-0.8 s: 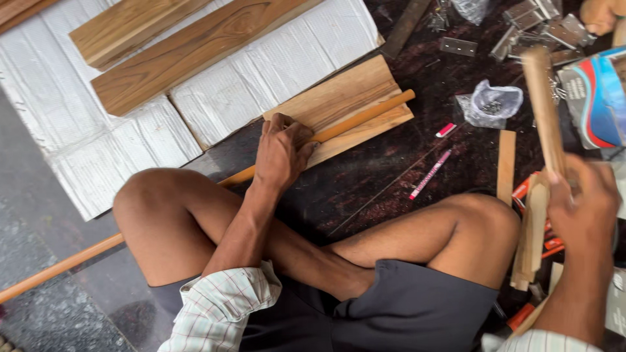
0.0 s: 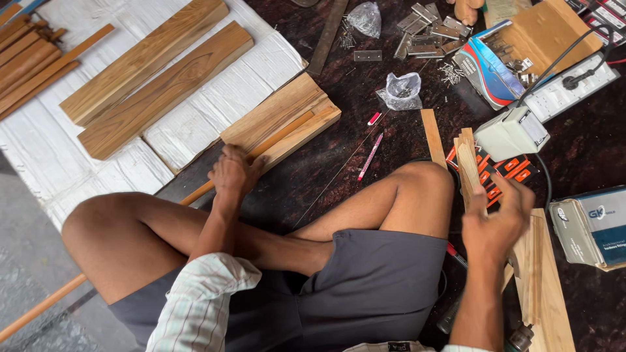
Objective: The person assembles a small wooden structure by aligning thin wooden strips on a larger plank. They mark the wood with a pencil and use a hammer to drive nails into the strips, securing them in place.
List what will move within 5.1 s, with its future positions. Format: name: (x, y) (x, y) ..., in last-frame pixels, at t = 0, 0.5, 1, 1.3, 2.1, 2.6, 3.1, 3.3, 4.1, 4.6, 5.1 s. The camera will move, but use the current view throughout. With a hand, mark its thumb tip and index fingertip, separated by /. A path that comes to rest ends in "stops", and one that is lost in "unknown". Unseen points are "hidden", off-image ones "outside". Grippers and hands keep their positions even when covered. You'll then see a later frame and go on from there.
long thin orange wooden strip: (186, 200) (174, 208) (177, 213) (179, 213) (183, 209) (177, 199) (180, 198) (186, 189) (212, 164) (236, 205) (255, 237)
pink pen: (371, 156) (371, 156) (371, 156) (371, 156) (363, 158) (353, 152) (355, 132) (348, 109) (417, 110) (473, 214) (472, 267)
pale wooden slat: (471, 178) (468, 165) (467, 173) stops
left hand: (270, 155)/(234, 144) (271, 160)/(234, 140) (274, 171)/(234, 145) (276, 171)/(233, 145) (257, 157)/(252, 154) (248, 146)/(250, 138) (264, 130)/(265, 126) (272, 119)/(272, 117) (331, 122)/(329, 110) (379, 195)/(375, 185) (365, 238)/(366, 229)
right hand: (481, 192)/(495, 182) (440, 170)/(443, 161) (352, 154)/(364, 134) (348, 150)/(355, 138) (356, 142)/(370, 132) (349, 139)/(351, 134) (347, 111)/(344, 108) (337, 83)/(335, 74) (406, 75)/(403, 71) (456, 181)/(460, 179) (446, 242)/(450, 244)

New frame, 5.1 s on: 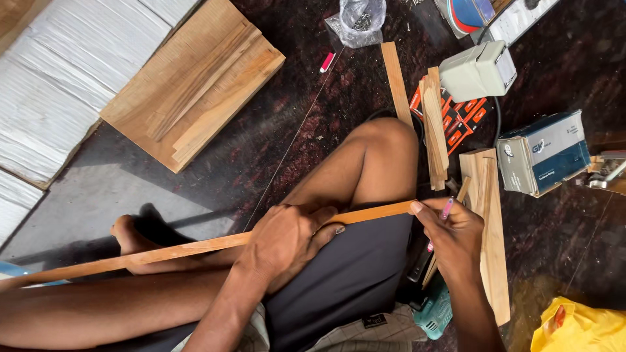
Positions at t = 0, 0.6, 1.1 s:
long thin orange wooden strip: (201, 247) (205, 249) (225, 247)
pink pen: (440, 223) (421, 109) (416, 115)
short flat tan wooden strip: (396, 83) (396, 83) (401, 98)
left hand: (341, 229)/(336, 211) (353, 236)/(337, 204) (383, 231)/(382, 208)
right hand: (417, 205)/(420, 205) (398, 114)/(424, 113) (392, 117)/(415, 111)

